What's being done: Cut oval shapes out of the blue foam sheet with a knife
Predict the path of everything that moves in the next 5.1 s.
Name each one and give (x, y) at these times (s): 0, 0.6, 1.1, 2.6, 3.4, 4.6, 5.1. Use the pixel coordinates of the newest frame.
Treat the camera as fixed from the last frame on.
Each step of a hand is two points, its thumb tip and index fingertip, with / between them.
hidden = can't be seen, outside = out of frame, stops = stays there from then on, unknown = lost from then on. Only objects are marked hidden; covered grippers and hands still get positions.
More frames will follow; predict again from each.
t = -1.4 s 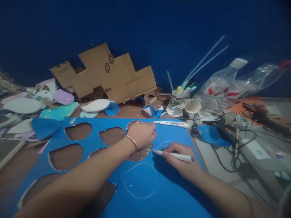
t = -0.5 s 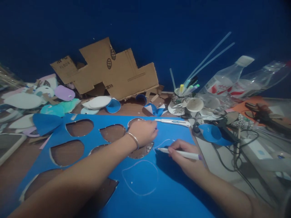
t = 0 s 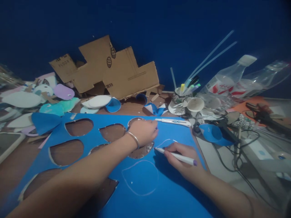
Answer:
white marker with purple end: (176, 156) (176, 157) (177, 157) (178, 158) (181, 156) (185, 150) (185, 151)
right hand: (166, 152)/(168, 157) (166, 153)/(167, 157) (167, 152)/(168, 157) (169, 151)/(170, 156) (171, 151)/(172, 155) (175, 145)/(177, 151) (175, 145)/(178, 151)

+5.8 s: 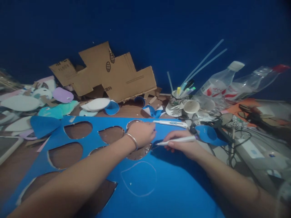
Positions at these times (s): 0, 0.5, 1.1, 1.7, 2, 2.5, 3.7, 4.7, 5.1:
white marker with purple end: (177, 140) (172, 146) (171, 147) (172, 147) stops
right hand: (166, 142)/(165, 142) (161, 144)/(166, 151) (160, 146)/(165, 152) (160, 146)/(165, 152) (160, 145)/(165, 151) (160, 146)/(166, 151) (163, 148)/(171, 153) stops

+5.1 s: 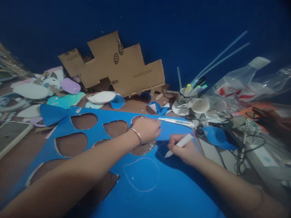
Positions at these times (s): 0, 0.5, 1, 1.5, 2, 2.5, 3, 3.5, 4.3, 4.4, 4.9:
white marker with purple end: (179, 145) (180, 145) (181, 145) (208, 128) (203, 126) (196, 125) (200, 133) (185, 123) (187, 119) (187, 120) (191, 131)
large blue foam sheet with cutouts: (124, 163) (124, 163) (124, 163) (124, 163) (124, 163) (124, 163) (124, 163) (124, 163) (97, 168) (98, 168) (100, 160)
white utility knife: (177, 122) (177, 122) (177, 122) (177, 122) (177, 122) (177, 122) (177, 122) (168, 117) (171, 113) stops
white petal-shaped foam piece: hidden hidden hidden (154, 128) (148, 121) (137, 106) (130, 104) stops
left hand: (160, 129)/(155, 127) (160, 128)/(155, 126) (160, 129)/(155, 126) (158, 133)/(153, 125) (147, 132)/(147, 115) (139, 113)/(138, 104) (138, 117)/(140, 118) (127, 114)/(133, 115) (114, 115)/(119, 117) (114, 116)/(120, 117) (116, 114)/(120, 116)
right hand: (169, 146)/(177, 150) (170, 147)/(180, 150) (172, 147)/(180, 148) (199, 122)/(205, 131) (196, 120)/(200, 129) (189, 120)/(186, 119) (190, 123)/(183, 124) (179, 124)/(177, 116) (181, 121)/(181, 116) (183, 120)/(183, 116) (187, 124)/(176, 126)

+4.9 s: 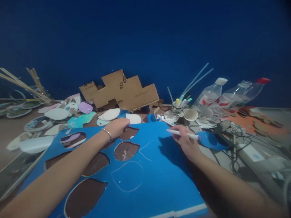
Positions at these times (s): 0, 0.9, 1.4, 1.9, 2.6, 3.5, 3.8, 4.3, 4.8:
white marker with purple end: (183, 134) (163, 148) (164, 147) (163, 148) (165, 147) (165, 148) (177, 141) (160, 127) (160, 128)
left hand: (123, 127)/(126, 128) (143, 136)/(141, 132) stops
right hand: (178, 129)/(172, 131) (157, 146)/(156, 148) (158, 145)/(157, 146) (158, 146)/(157, 146) (159, 145)/(159, 145) (159, 145)/(160, 145) (169, 137)/(166, 138) (154, 132)/(159, 134) (154, 132)/(160, 134)

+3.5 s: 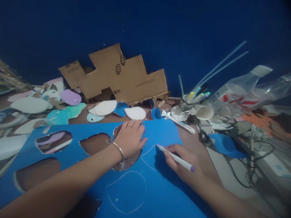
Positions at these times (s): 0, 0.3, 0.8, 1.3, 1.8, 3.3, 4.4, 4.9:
white marker with purple end: (175, 157) (192, 151) (168, 129) (168, 130) (169, 129) (170, 128) (176, 125) (184, 137)
right hand: (167, 153)/(168, 153) (181, 144)/(176, 144) (161, 135)/(167, 137) (160, 135)/(167, 137) (160, 135)/(168, 136) (162, 135)/(170, 136) (165, 126)/(164, 132) (168, 138)/(174, 143)

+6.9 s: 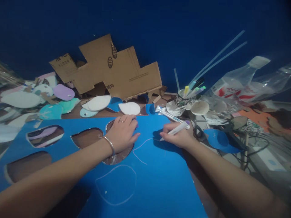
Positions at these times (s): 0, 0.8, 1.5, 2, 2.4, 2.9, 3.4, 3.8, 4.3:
white marker with purple end: (175, 131) (175, 131) (177, 131) (185, 140) (183, 141) (183, 142) (184, 143) stops
right hand: (161, 134)/(168, 139) (163, 136)/(170, 141) (164, 135)/(170, 140) (169, 137)/(175, 148) (168, 138)/(173, 148) (168, 138)/(173, 148) (169, 140)/(175, 150) (169, 142)/(176, 151) (169, 144)/(176, 153)

